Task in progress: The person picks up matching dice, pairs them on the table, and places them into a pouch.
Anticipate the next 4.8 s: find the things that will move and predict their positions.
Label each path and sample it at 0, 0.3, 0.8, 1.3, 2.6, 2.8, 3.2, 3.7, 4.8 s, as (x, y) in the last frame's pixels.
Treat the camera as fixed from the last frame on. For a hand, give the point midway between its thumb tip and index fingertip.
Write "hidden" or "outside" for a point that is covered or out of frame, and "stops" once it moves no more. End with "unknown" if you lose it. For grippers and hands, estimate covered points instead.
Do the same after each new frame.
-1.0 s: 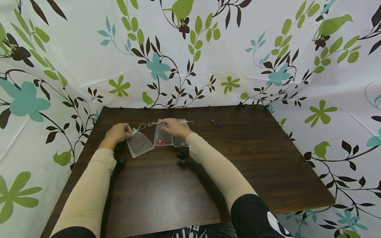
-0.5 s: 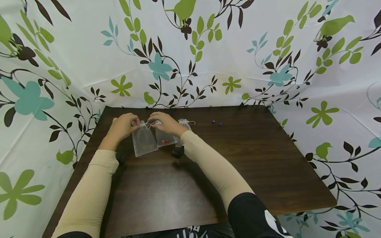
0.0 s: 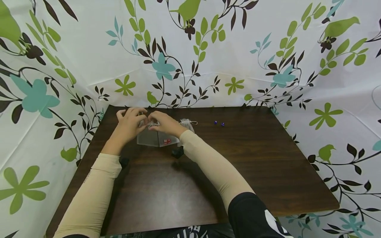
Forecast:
sheer white drawstring pouch: (148, 136) (150, 135) (148, 133) (146, 124) (149, 135) stops
left hand: (142, 126) (143, 125) (139, 126) (131, 122) (137, 139) stops
right hand: (145, 126) (146, 126) (145, 124) (151, 118) (153, 136) (153, 135) (165, 126) (200, 118) (214, 122)

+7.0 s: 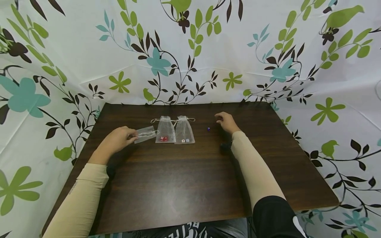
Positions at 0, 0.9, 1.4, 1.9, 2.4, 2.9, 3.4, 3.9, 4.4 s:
blue die: (208, 129) (208, 129) (208, 129) (208, 129) (208, 129) (208, 129) (202, 124) (187, 117) (173, 116)
blue die: hidden (219, 122) (211, 126) (211, 128) (210, 128) hidden hidden hidden hidden
right hand: (215, 119) (217, 122) (210, 126) (209, 129) (208, 129) (205, 129) (200, 124) (184, 118) (170, 116)

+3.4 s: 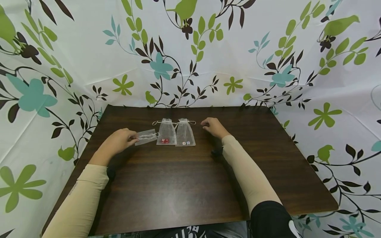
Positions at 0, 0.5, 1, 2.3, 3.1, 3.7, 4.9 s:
blue die: (203, 126) (188, 119) (175, 118) (147, 127) (152, 140) stops
right hand: (201, 126) (185, 120) (172, 118) (143, 128) (154, 122) (177, 121) (206, 131)

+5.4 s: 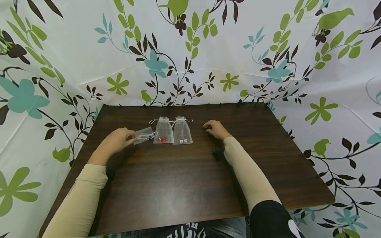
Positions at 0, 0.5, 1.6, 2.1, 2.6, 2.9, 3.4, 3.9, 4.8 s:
blue die: (207, 129) (203, 127) (169, 118) (147, 116) (139, 122) (139, 127) (146, 140) (144, 138) (144, 143)
left hand: (132, 141) (132, 142) (133, 141) (135, 140) (134, 140) (133, 139) (132, 139) (128, 134) (125, 124)
right hand: (204, 129) (201, 127) (166, 118) (144, 118) (135, 123) (136, 129) (139, 130) (145, 131) (144, 122)

